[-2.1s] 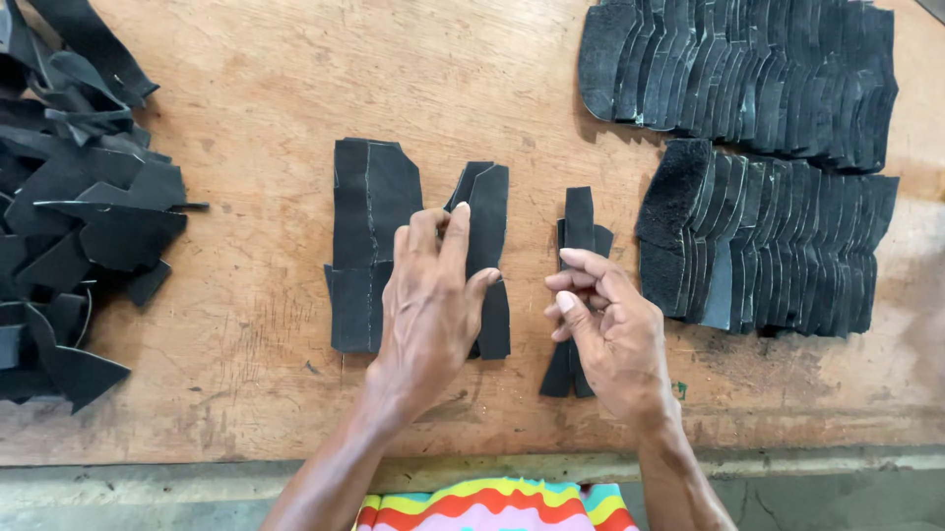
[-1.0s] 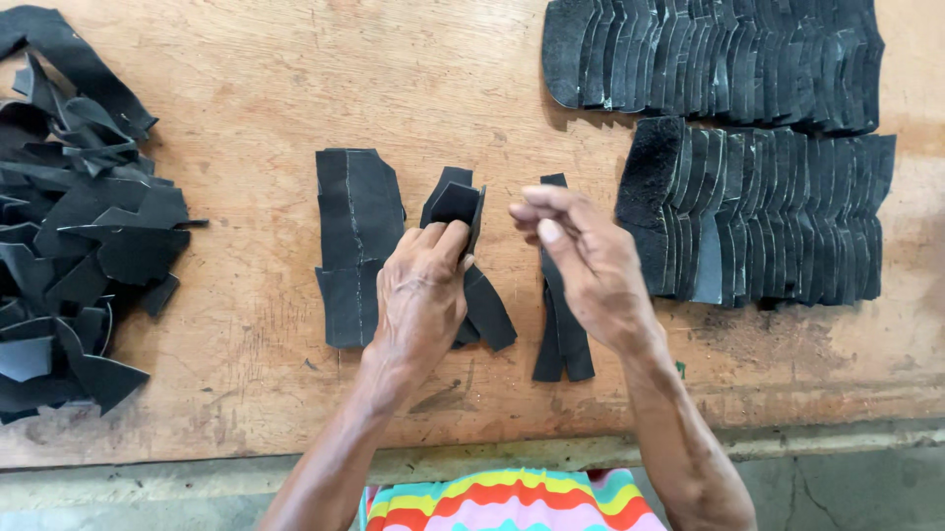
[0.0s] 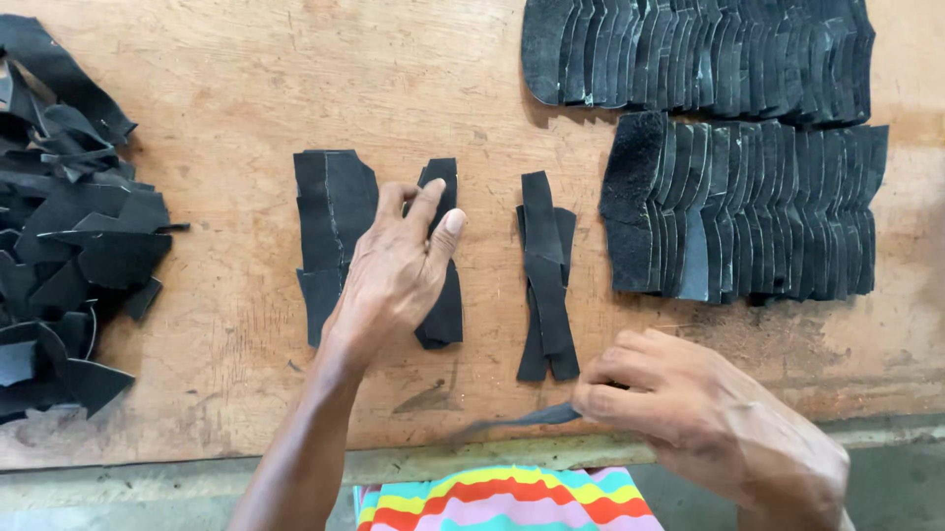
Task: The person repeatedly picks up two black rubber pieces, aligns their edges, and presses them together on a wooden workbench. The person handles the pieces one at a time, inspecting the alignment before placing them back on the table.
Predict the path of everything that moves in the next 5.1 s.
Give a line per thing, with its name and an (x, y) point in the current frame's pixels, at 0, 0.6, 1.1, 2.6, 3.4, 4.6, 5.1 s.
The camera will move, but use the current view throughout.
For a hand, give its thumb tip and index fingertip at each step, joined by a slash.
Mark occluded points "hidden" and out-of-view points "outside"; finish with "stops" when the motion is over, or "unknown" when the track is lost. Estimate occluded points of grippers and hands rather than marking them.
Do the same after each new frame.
wide black rubber piece: (543, 417) (460, 264) (516, 254) (512, 283) (513, 283) (510, 276) (514, 284)
narrow black rubber strip: (546, 271) (545, 271) (604, 313) (561, 279) (560, 279) (557, 277) (560, 286)
left hand: (457, 215)/(435, 181) (454, 264)/(471, 236) (513, 255)/(518, 218) (517, 293)/(514, 247) (519, 292)/(516, 246) (520, 279)/(514, 247) (530, 292)/(530, 251)
right hand: (619, 418)/(582, 400) (540, 267)/(560, 220) (584, 309)/(583, 295) (550, 286)/(552, 260) (549, 288)/(552, 259) (544, 281)/(546, 256) (544, 285)/(539, 255)

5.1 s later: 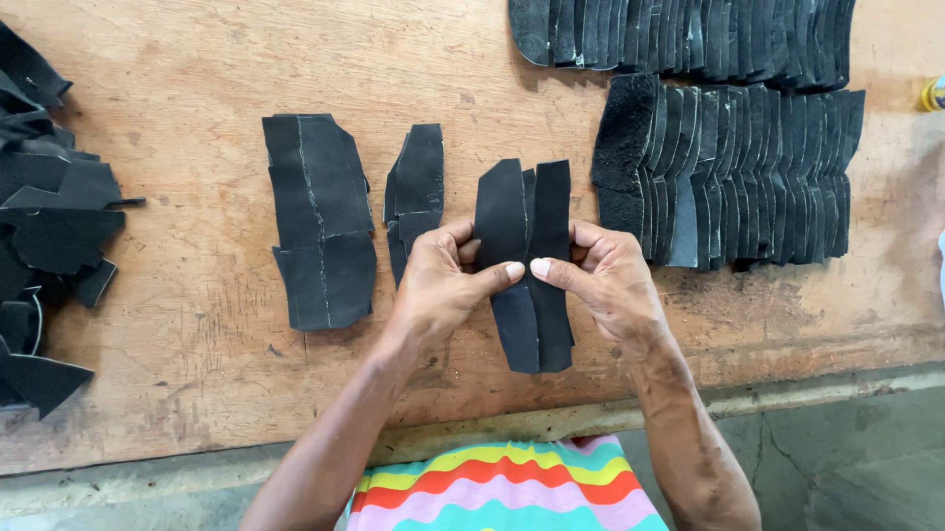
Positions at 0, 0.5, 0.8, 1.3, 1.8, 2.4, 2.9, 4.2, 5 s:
wide black rubber piece: (505, 264) (505, 261) (505, 262) (505, 267) (513, 261) (509, 264) (508, 266) (500, 282) (503, 286)
narrow black rubber strip: (551, 264) (550, 261) (549, 262) (549, 267) (556, 261) (552, 266) (551, 267) (541, 283) (543, 285)
left hand: (522, 271)/(519, 230) (515, 251)/(514, 217) (517, 251)/(516, 223) (518, 255)/(517, 229) (526, 246)/(525, 218) (524, 244)/(522, 214) (525, 244)/(522, 217) (511, 230)/(510, 196) (521, 228)/(520, 202)
right hand: (535, 264)/(527, 234) (544, 248)/(531, 234) (545, 253)/(534, 240) (542, 257)/(530, 242) (553, 236)/(544, 215) (548, 237)/(539, 220) (545, 239)/(540, 225) (549, 229)/(547, 206) (550, 219)/(545, 218)

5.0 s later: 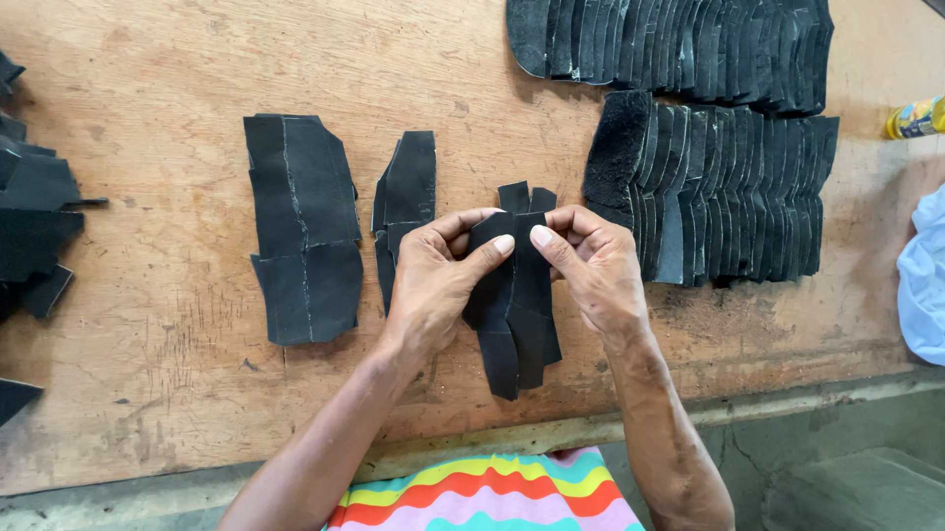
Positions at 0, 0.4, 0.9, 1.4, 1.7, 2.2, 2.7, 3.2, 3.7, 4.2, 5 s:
wide black rubber piece: (489, 298) (487, 303) (485, 308) (484, 311) (484, 311) (496, 313) (498, 312) (494, 307) (494, 310) (496, 311) (505, 329)
narrow black rubber strip: (529, 298) (528, 304) (528, 309) (526, 312) (527, 312) (537, 315) (539, 314) (537, 308) (535, 312) (538, 311) (546, 331)
left hand: (509, 241)/(508, 214) (509, 240)/(508, 223) (506, 238)/(511, 229) (503, 240)/(510, 235) (506, 240)/(512, 234) (506, 264)/(512, 235) (508, 265)/(510, 234) (508, 262)/(508, 229) (511, 269)/(510, 244) (512, 260)/(514, 241) (517, 260)/(523, 257)
right hand: (538, 232)/(532, 230) (533, 236)/(529, 238) (531, 240)/(528, 242) (530, 246)/(528, 248) (528, 247)/(527, 250) (534, 262)/(525, 263) (536, 265)/(522, 255) (538, 273)/(529, 261) (532, 275)/(521, 254) (538, 266)/(527, 258) (539, 257)/(532, 261)

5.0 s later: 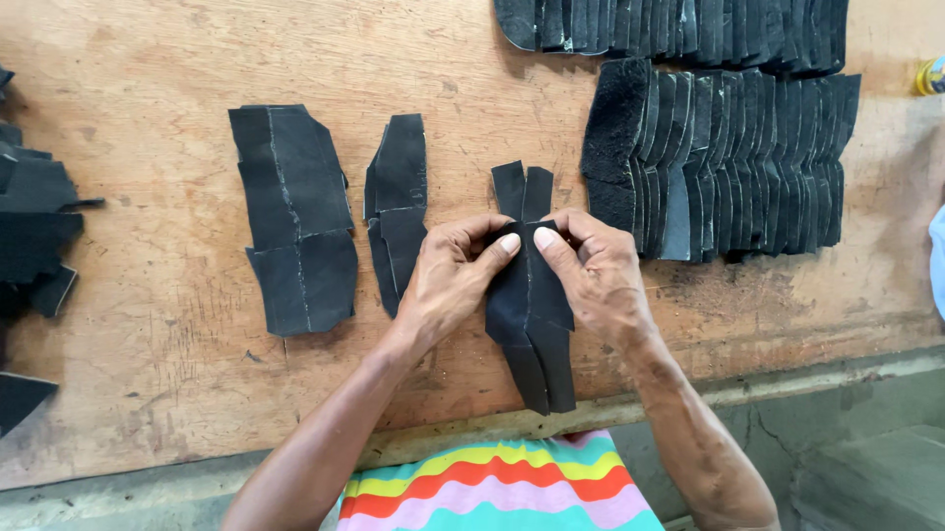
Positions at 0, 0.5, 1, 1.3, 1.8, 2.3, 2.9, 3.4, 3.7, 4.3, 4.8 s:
wide black rubber piece: (508, 310) (508, 308) (496, 294) (511, 247) (552, 259) (546, 259) (546, 248) (541, 246) (541, 246) (545, 249) (542, 256)
narrow black rubber strip: (549, 310) (548, 306) (540, 285) (522, 200) (512, 235) (501, 247) stops
left hand: (518, 239)/(525, 235) (520, 241)/(519, 222) (508, 269)/(508, 252) (481, 228)/(460, 198) (529, 270)/(535, 227) (516, 261)/(517, 227) (517, 253)/(518, 222) (517, 246)/(514, 218) (516, 248)/(516, 215) (520, 254)/(522, 215) (512, 259)/(518, 226)
right hand: (540, 235)/(533, 239) (535, 232)/(531, 225) (529, 257)/(535, 256) (567, 287)/(563, 228) (560, 267)/(551, 233) (542, 254)/(536, 225) (543, 247)/(542, 210) (542, 248)/(541, 207) (539, 249)/(537, 205) (541, 250)/(537, 201) (539, 255)/(532, 227)

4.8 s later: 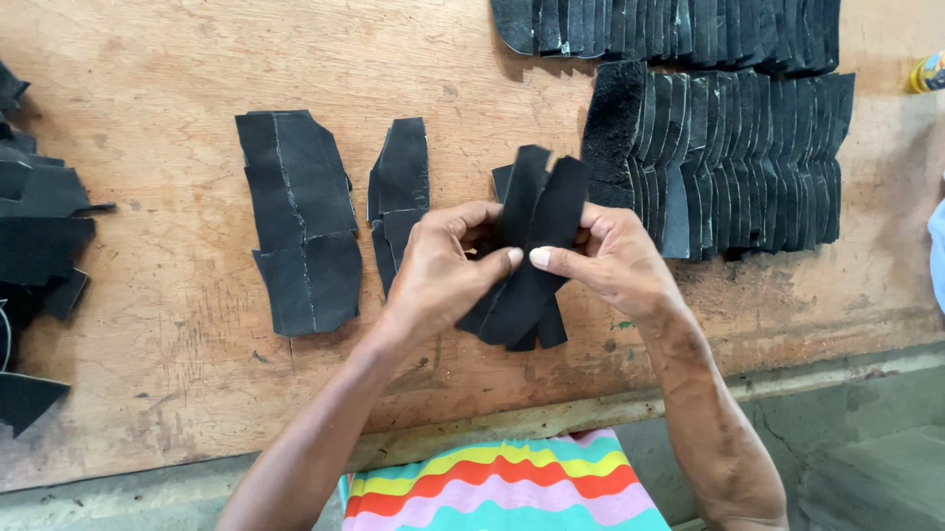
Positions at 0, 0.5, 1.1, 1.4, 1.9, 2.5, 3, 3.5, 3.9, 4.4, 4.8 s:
narrow black rubber strip: (505, 242) (511, 240) (505, 267) (508, 260) (508, 260) (506, 258) (505, 258) (509, 264) stops
left hand: (515, 260)/(520, 227) (520, 246)/(519, 213) (517, 238)/(516, 210) (513, 238)/(514, 206) (515, 237)/(513, 203) (515, 233)/(513, 203) (515, 233)/(514, 204) (521, 242)/(523, 212) (517, 237)/(514, 204) stops
right hand: (540, 256)/(533, 228) (546, 243)/(536, 216) (539, 235)/(531, 204) (546, 239)/(535, 221) (543, 235)/(533, 221) (541, 232)/(536, 219) (538, 235)/(534, 220) (540, 238)/(530, 222) (540, 223)/(535, 194) (536, 228)/(531, 202) (539, 232)/(528, 207)

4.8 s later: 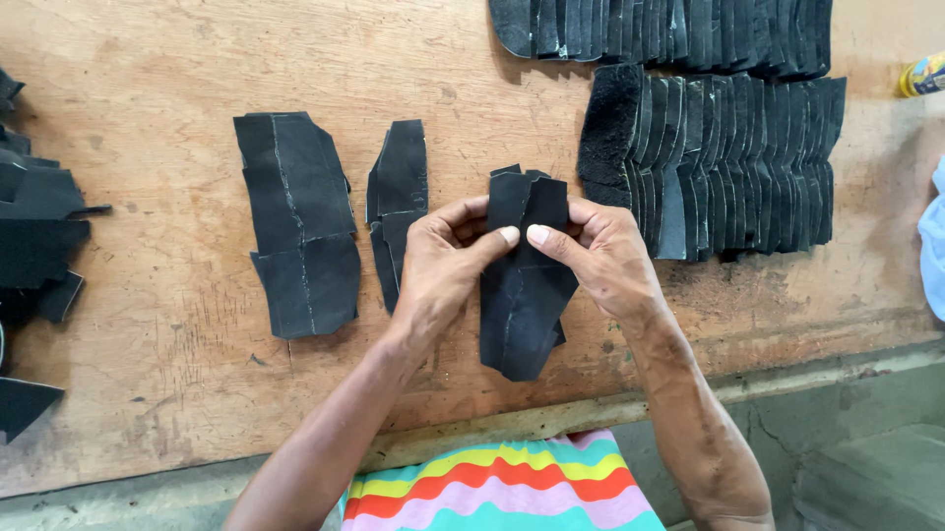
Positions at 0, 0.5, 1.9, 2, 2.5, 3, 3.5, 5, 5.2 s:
wide black rubber piece: (545, 274) (551, 283) (555, 292) (553, 298) (556, 292) (558, 295) (562, 295) (561, 302) (562, 305)
narrow black rubber strip: (502, 268) (505, 279) (511, 288) (506, 294) (513, 290) (517, 293) (522, 296) stops
left hand: (512, 236)/(511, 206) (512, 235)/(514, 211) (513, 226)/(516, 201) (510, 225)/(514, 200) (518, 244)/(514, 206) (520, 247)/(516, 208) (527, 254)/(523, 212) (524, 232)/(527, 205) (523, 236)/(525, 208)
right hand: (536, 234)/(525, 209) (538, 237)/(528, 212) (543, 226)/(545, 212) (543, 225)/(543, 212) (542, 241)/(547, 219) (538, 236)/(545, 216) (541, 241)/(543, 220) (547, 224)/(546, 213) (547, 224)/(547, 213)

